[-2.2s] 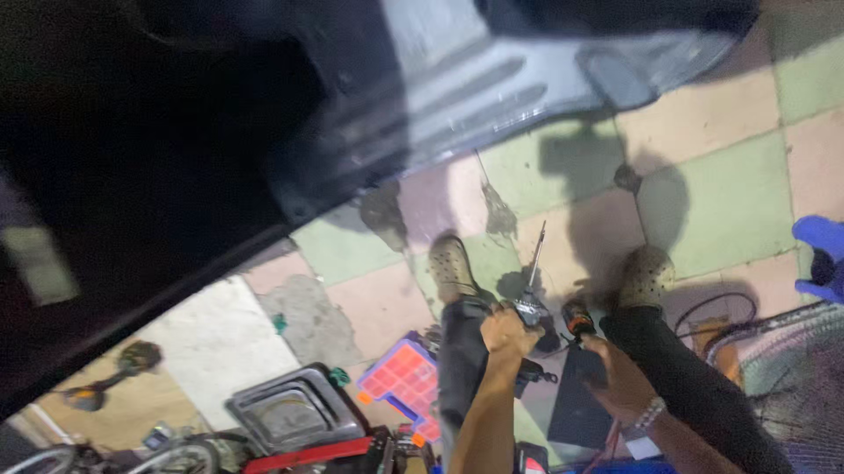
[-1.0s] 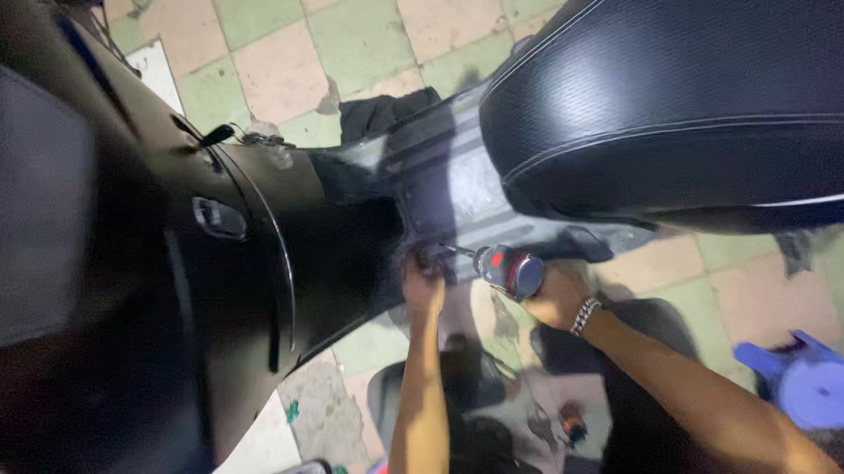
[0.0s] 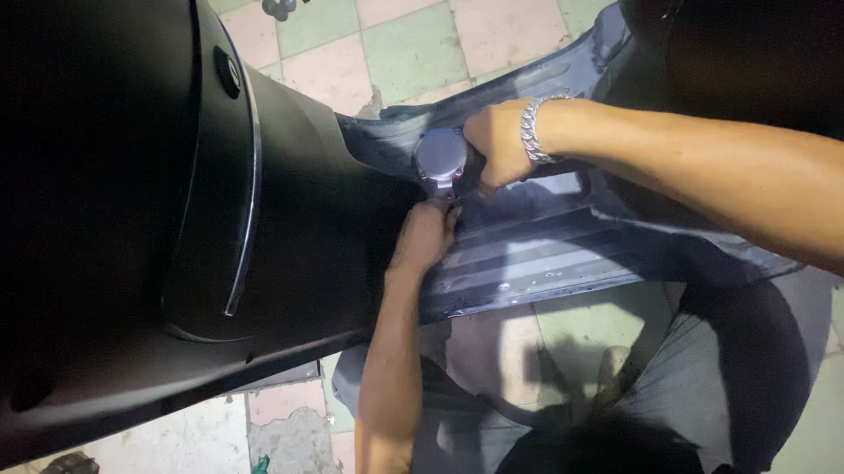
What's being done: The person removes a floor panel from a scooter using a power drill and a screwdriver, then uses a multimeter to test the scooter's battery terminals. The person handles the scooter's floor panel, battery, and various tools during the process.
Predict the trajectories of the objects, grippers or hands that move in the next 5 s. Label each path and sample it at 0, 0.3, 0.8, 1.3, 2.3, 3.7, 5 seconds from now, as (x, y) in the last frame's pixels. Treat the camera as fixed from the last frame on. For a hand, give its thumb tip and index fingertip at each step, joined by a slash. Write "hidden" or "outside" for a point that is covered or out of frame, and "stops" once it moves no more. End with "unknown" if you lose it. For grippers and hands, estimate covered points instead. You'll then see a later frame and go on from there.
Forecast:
cordless power drill: (442, 158) (441, 160) (434, 181) (425, 177) (446, 162) (447, 125) (420, 115)
left hand: (455, 212)/(448, 210) (461, 211)/(454, 209) (457, 216)/(450, 223) (457, 213)/(449, 225) (463, 224)/(456, 222) (447, 175)/(440, 162) (441, 171)/(439, 160)
right hand: (488, 201)/(492, 160) (490, 199)/(489, 163) (488, 190)/(491, 171) (483, 178)/(494, 171) (502, 198)/(515, 181) (489, 164)/(495, 152) (465, 159)/(470, 151)

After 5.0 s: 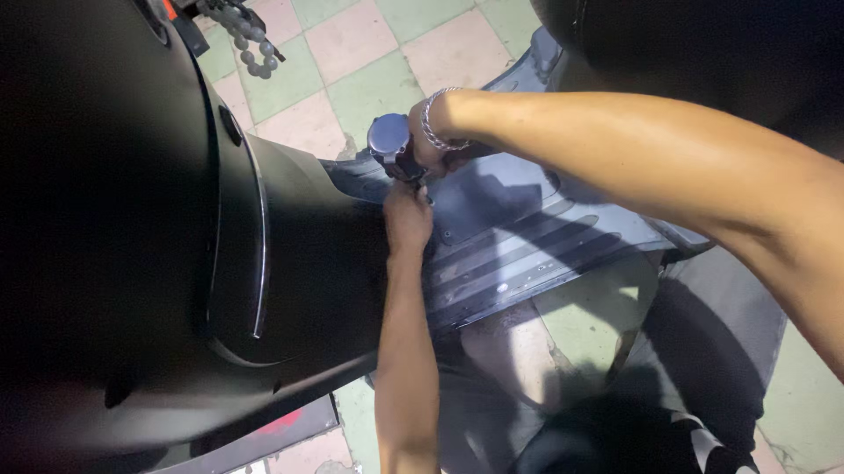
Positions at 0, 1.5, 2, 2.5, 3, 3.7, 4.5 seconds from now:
cordless power drill: (394, 144) (408, 160) (574, 173) (600, 134) (571, 119) (569, 119) (556, 121)
left hand: (422, 192)/(418, 182) (434, 198)/(431, 188) (463, 243)/(465, 239) (560, 181)/(561, 163) (557, 170)/(553, 167) (557, 172)/(554, 167) (533, 195)/(532, 163)
right hand: (442, 175)/(445, 167) (458, 166)/(457, 152) (598, 220)/(601, 184) (629, 182)/(647, 168) (605, 172)/(625, 152) (608, 171)/(628, 163) (598, 171)/(614, 160)

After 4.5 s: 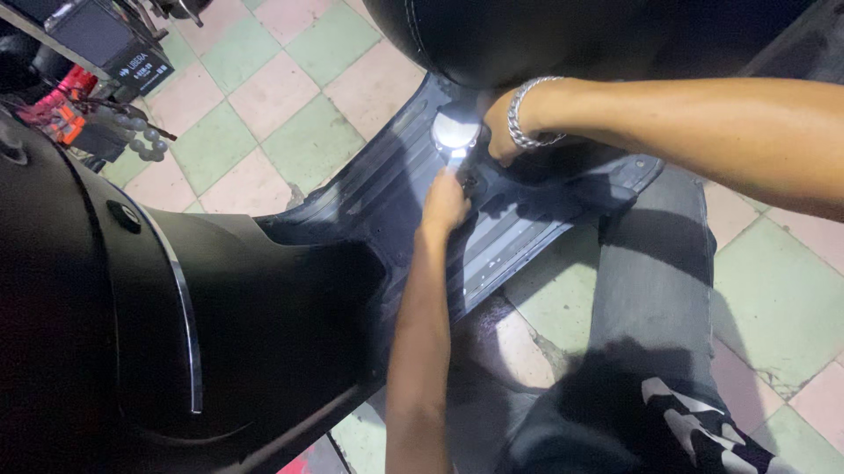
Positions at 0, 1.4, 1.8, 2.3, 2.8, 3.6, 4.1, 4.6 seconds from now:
cordless power drill: (456, 130) (442, 116) (429, 109) (426, 106) (425, 106) (527, 160) (576, 189) (587, 185)
left hand: (466, 199)/(457, 170) (454, 156)/(449, 149) (440, 163)/(442, 149) (446, 156)/(444, 153) (449, 155)/(445, 151) (432, 167)/(424, 163) (432, 162)/(434, 153) (459, 143)/(449, 140)
right hand: (505, 166)/(518, 152) (471, 161)/(491, 124) (457, 159)/(480, 132) (452, 159)/(474, 135) (448, 149)/(466, 142) (524, 205)/(524, 178) (560, 231)/(562, 217) (559, 225)/(557, 216)

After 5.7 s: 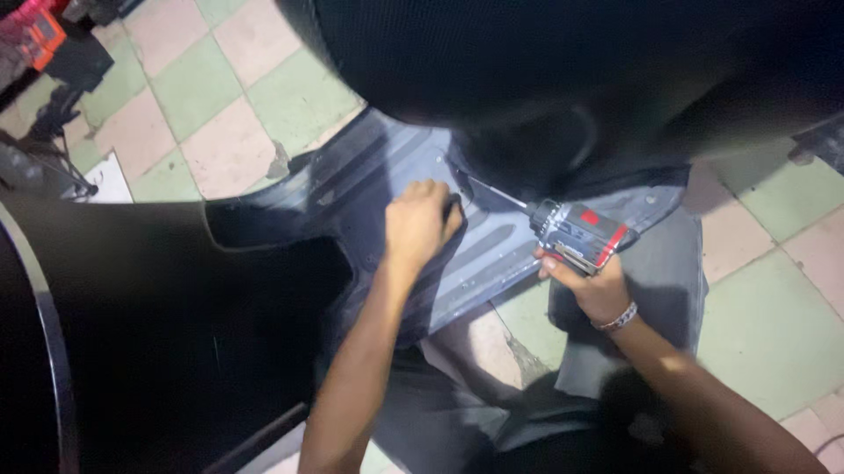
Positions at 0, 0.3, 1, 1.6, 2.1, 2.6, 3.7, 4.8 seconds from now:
cordless power drill: (580, 234) (585, 372) (498, 365) (463, 364) (463, 364) (463, 364) (463, 364) hidden
left hand: (457, 206)/(442, 203) (395, 272)/(395, 285) (409, 378)/(408, 387) unknown
right hand: (550, 262)/(550, 248) (614, 387)/(575, 335) (521, 384)/(496, 337) outside unknown

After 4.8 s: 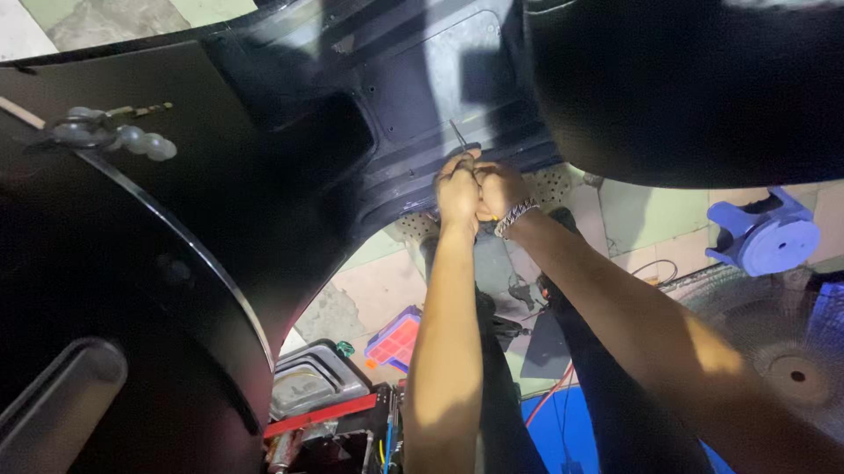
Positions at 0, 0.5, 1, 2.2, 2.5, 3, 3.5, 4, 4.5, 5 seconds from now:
yellow and black screwdriver: (466, 150) (459, 150) (453, 150) (421, 151) (438, 162) (467, 178) (514, 149) (519, 129) (564, 136) (565, 75)
left hand: (468, 161)/(477, 153) (439, 132)/(450, 127) (461, 145)/(466, 132) (426, 147)/(430, 144) (434, 150)/(440, 153) (415, 135)/(424, 131) (407, 126)/(421, 127) (402, 115)/(404, 115) (410, 129)/(415, 135) (444, 179)/(442, 173)
right hand: (479, 174)/(469, 181) (436, 127)/(437, 139) (468, 165)/(461, 154) (421, 167)/(428, 163) (453, 196)/(452, 183) (476, 187)/(472, 190) (514, 155)/(510, 168) (523, 134)/(518, 144) (562, 149)/(567, 126) (544, 80)/(557, 60)

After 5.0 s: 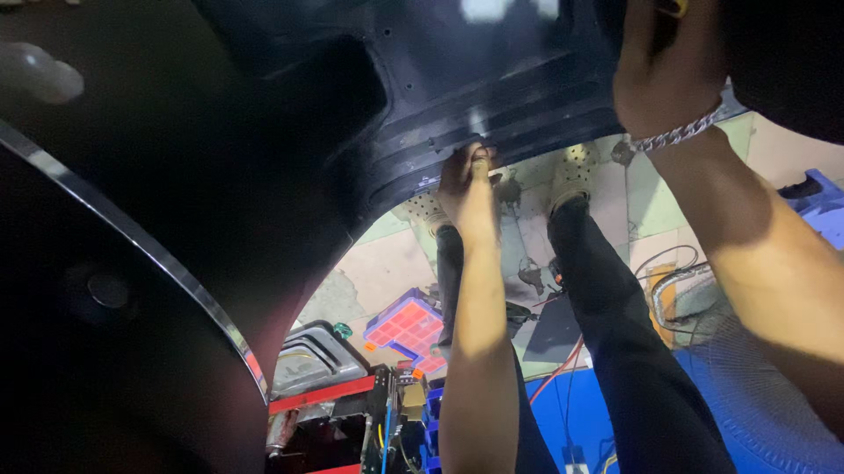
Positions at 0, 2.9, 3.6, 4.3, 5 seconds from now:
dark plastic floor panel cover: (468, 39) hidden (487, 59) (535, 210) (536, 204)
yellow and black screwdriver: (678, 7) hidden (622, 37) (627, 245) (604, 246)

